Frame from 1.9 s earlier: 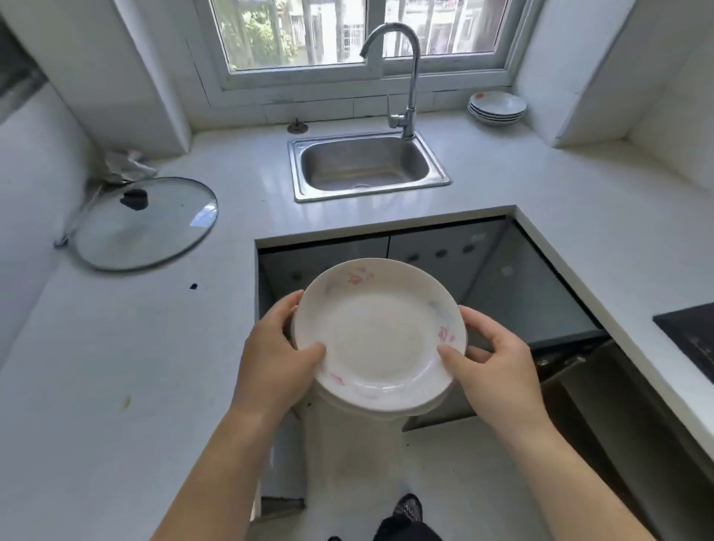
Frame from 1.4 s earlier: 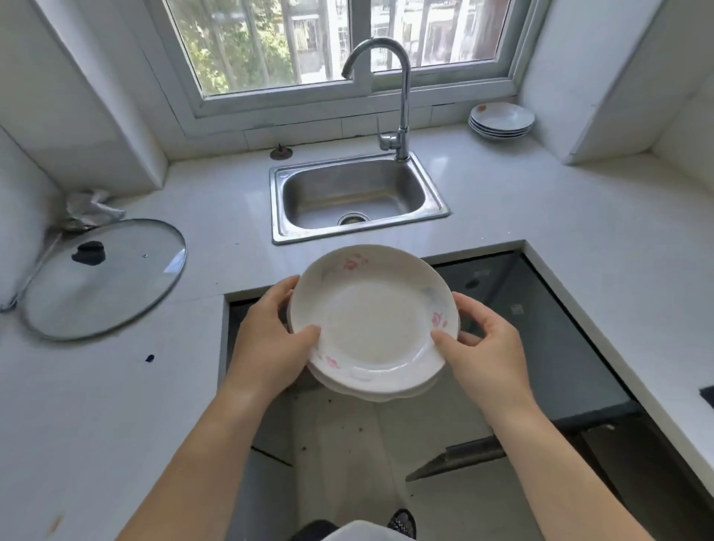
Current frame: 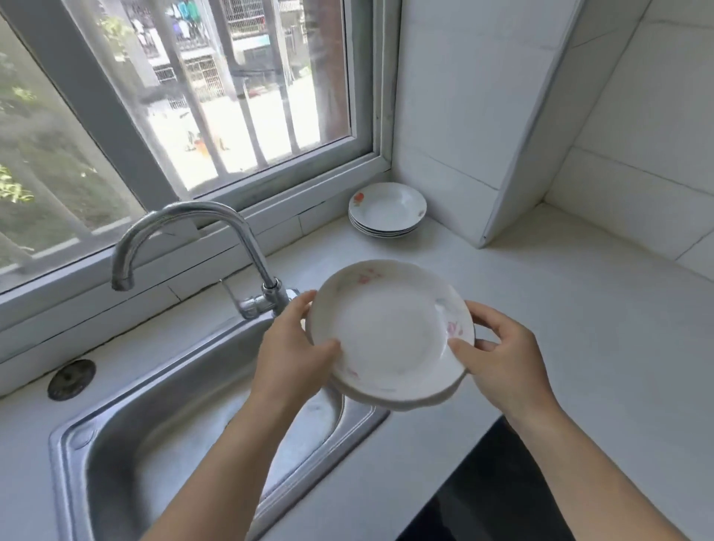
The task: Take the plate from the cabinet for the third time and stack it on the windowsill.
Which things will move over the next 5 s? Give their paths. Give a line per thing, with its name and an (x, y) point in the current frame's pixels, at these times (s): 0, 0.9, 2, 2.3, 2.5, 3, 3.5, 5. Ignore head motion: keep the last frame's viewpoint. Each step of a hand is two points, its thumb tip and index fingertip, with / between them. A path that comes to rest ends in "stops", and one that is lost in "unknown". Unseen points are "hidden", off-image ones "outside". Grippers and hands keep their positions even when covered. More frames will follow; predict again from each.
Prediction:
stack of white plates with pink flowers: (390, 331) (406, 215) (391, 206) (392, 205) (392, 206) (389, 207) (389, 207) (386, 197)
left hand: (332, 341)/(325, 289) (377, 216)/(371, 195) (365, 212)/(360, 197) (366, 211)/(361, 197) (367, 211)/(361, 197) (367, 212)/(358, 201) (368, 212)/(359, 206) (386, 225)/(384, 213)
right hand: (451, 340)/(449, 306) (439, 213)/(434, 189) (422, 202)/(414, 186) (423, 201)/(415, 185) (424, 200)/(415, 185) (422, 201)/(413, 190) (420, 201)/(414, 192) (406, 223)/(401, 211)

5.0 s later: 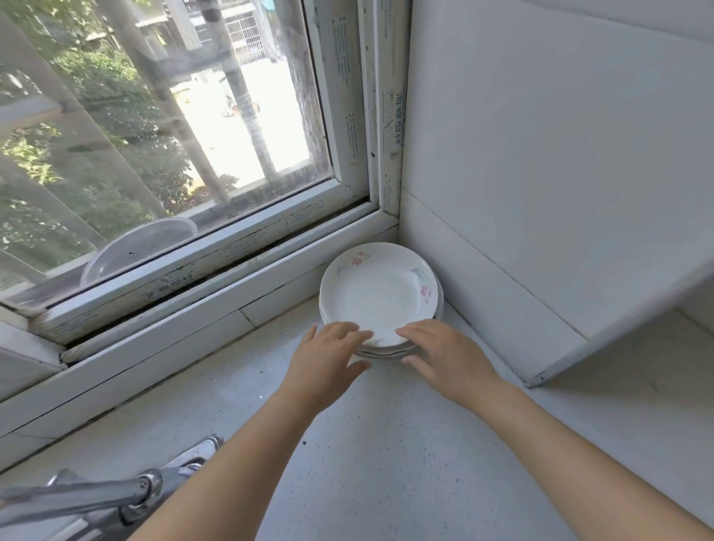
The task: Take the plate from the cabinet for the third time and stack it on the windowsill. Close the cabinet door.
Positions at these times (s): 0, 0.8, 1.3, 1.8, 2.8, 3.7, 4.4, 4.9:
left hand: (369, 358)/(370, 327) outside outside unknown
right hand: (404, 355)/(398, 327) outside outside unknown

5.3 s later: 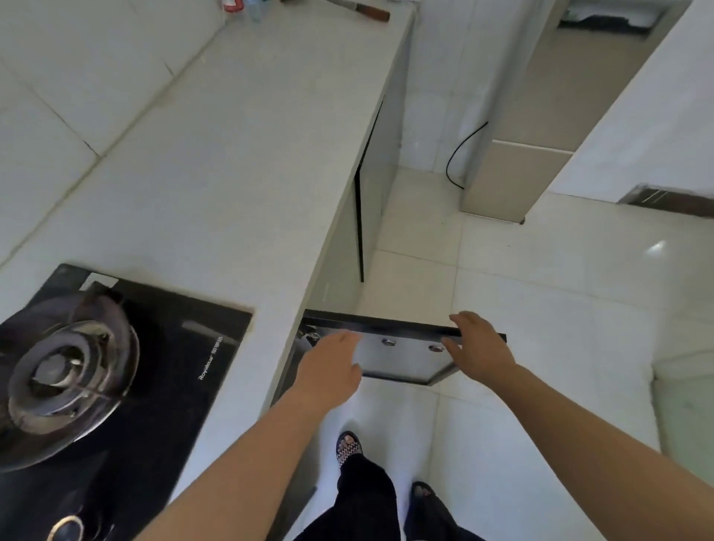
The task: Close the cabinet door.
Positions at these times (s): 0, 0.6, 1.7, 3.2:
gray cabinet door with black edging: (390, 352) (391, 358) (334, 429) outside
left hand: (359, 357)/(361, 326) (362, 352)/(364, 318) outside outside
right hand: (444, 337)/(453, 315) (458, 350)/(460, 344) (376, 532)/(335, 493) outside/(240, 517)

